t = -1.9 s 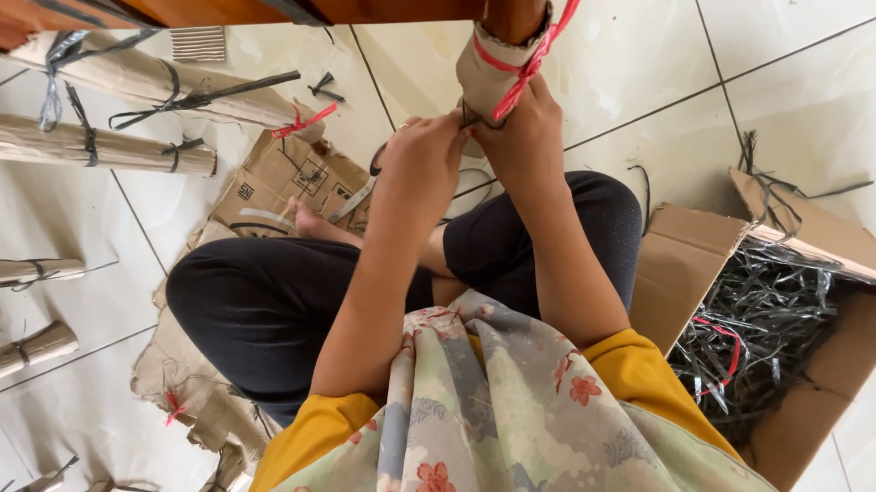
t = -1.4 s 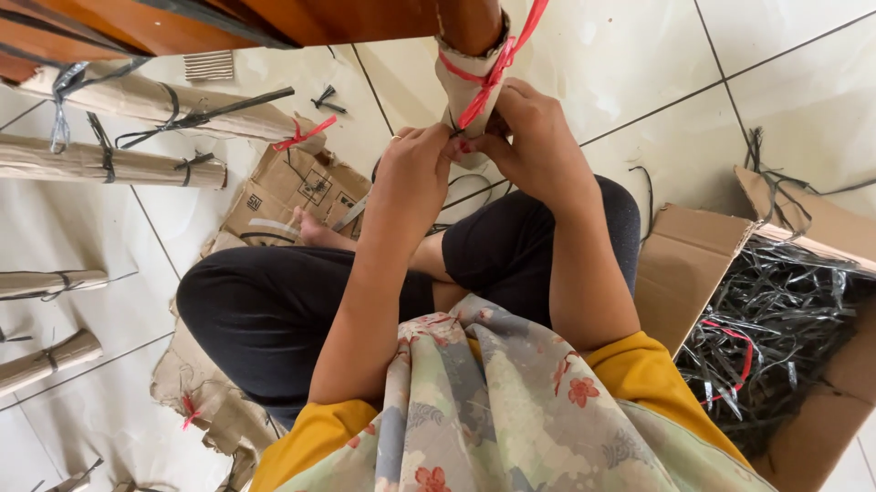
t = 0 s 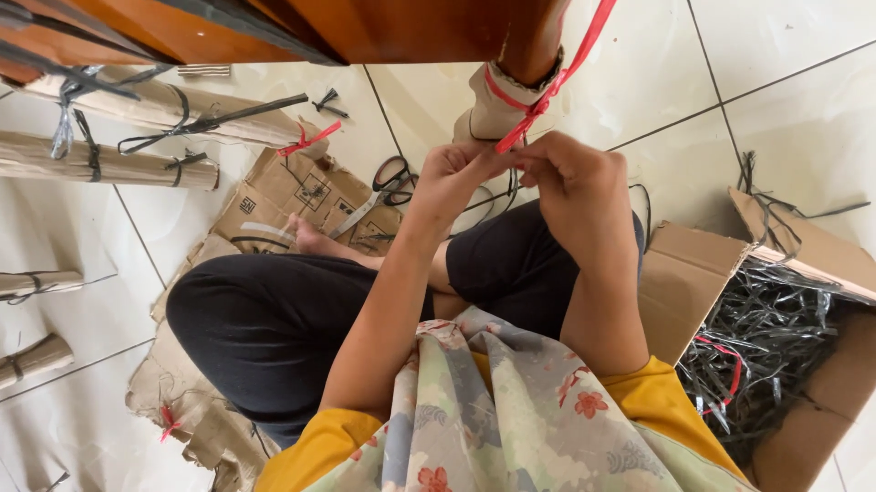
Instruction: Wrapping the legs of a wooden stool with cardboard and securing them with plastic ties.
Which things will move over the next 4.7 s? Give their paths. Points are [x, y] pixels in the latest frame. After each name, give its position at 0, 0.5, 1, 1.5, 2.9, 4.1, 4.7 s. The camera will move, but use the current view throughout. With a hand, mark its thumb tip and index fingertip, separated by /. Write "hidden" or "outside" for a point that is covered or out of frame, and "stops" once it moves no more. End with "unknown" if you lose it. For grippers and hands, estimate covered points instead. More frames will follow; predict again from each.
black plastic tie: [509, 159] [514, 162] [513, 164] [505, 152] [489, 156] [495, 154] [487, 140]
left hand: [515, 144]/[525, 154] [521, 153]/[522, 152] [511, 151]/[516, 169] [498, 154]/[502, 164] [482, 171]/[497, 185] [462, 136]/[480, 169] [451, 137]/[470, 166]
right hand: [528, 154]/[515, 161] [476, 210]/[478, 211] [524, 162]/[521, 172] [520, 147]/[517, 152] [502, 157]/[501, 164] [551, 158]/[547, 167] [529, 126]/[524, 141]

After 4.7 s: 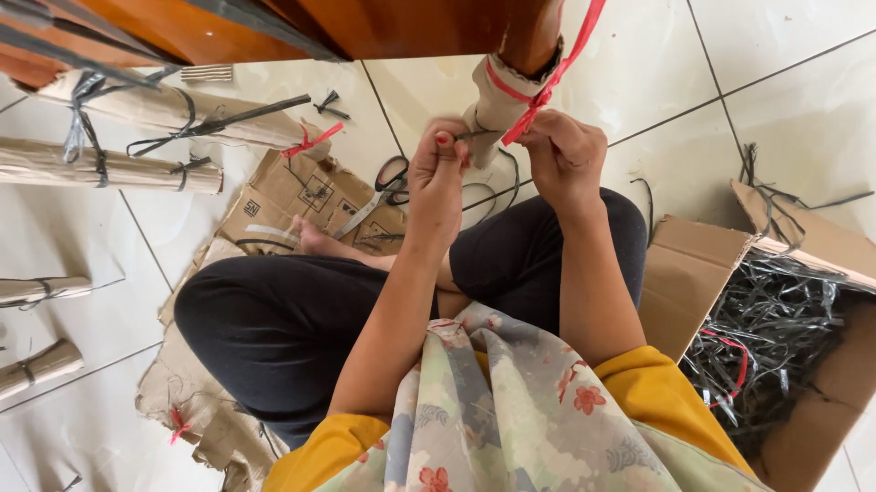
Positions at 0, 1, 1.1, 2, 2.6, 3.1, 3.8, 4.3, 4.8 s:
black plastic tie: [479, 134] [503, 143] [504, 144] [494, 142] stops
left hand: [443, 131]/[462, 160] [498, 143]/[494, 137] [499, 142]/[492, 133] [504, 157]/[498, 142] [498, 147]/[498, 141] [498, 142]/[495, 146] [501, 143]/[499, 147] [499, 147]/[498, 146] [496, 151]/[496, 148]
right hand: [521, 119]/[517, 134] [528, 132]/[533, 147] [524, 141]/[529, 151] [507, 156]/[510, 149] [504, 150]/[513, 146] [507, 146]/[516, 145] [501, 137]/[507, 138] [510, 137]/[519, 132] [522, 137]/[543, 136]

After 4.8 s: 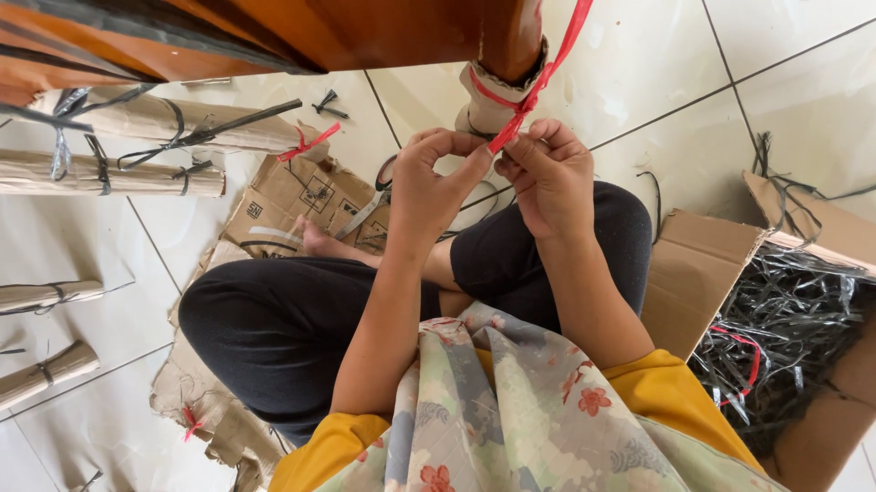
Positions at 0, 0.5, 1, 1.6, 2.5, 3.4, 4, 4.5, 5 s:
black plastic tie: [461, 198] [461, 198] [461, 198] [461, 198] [461, 198] [461, 198] [396, 225] [368, 196] [358, 173]
left hand: [483, 153]/[484, 150] [490, 141]/[496, 141] [485, 136]/[491, 139] [486, 136]/[494, 140] [483, 143]/[486, 147] [401, 173]/[388, 156] [377, 233]/[383, 223] [404, 226]/[405, 201] [394, 205]/[392, 174]
right hand: [510, 138]/[532, 135] [510, 132]/[533, 128] [503, 137]/[523, 124] [504, 138]/[521, 127] [493, 154]/[510, 137] [502, 168]/[513, 152] [431, 215]/[435, 198] [383, 189]/[394, 190] [381, 171]/[382, 178]

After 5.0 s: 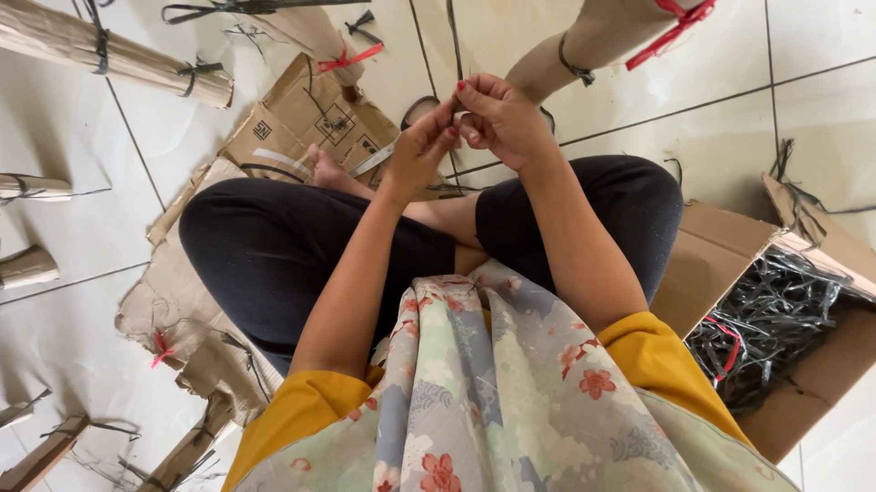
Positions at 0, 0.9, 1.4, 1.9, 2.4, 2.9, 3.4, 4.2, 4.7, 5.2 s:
black plastic tie: [458, 75] [560, 146] [591, 157] [771, 32] [669, 24] [612, 42] [581, 77] [554, 103] [566, 105] [570, 95]
left hand: [454, 135]/[457, 101] [495, 129]/[495, 155] [497, 142]/[501, 156] [491, 153]/[492, 147] [500, 23]/outside [530, 62]/[536, 46] [509, 104]/[513, 97] [552, 111]/[546, 115] [547, 99]/[539, 104] [552, 108]/[540, 113]
right hand: [463, 87]/[460, 97] [602, 168]/[601, 161] [645, 172]/[643, 165] [737, 58]/[745, 54] [644, 14]/[637, 26] [584, 61]/[587, 77] [591, 103]/[587, 104] [563, 154]/[556, 158] [576, 147]/[571, 147] [548, 159]/[542, 160]

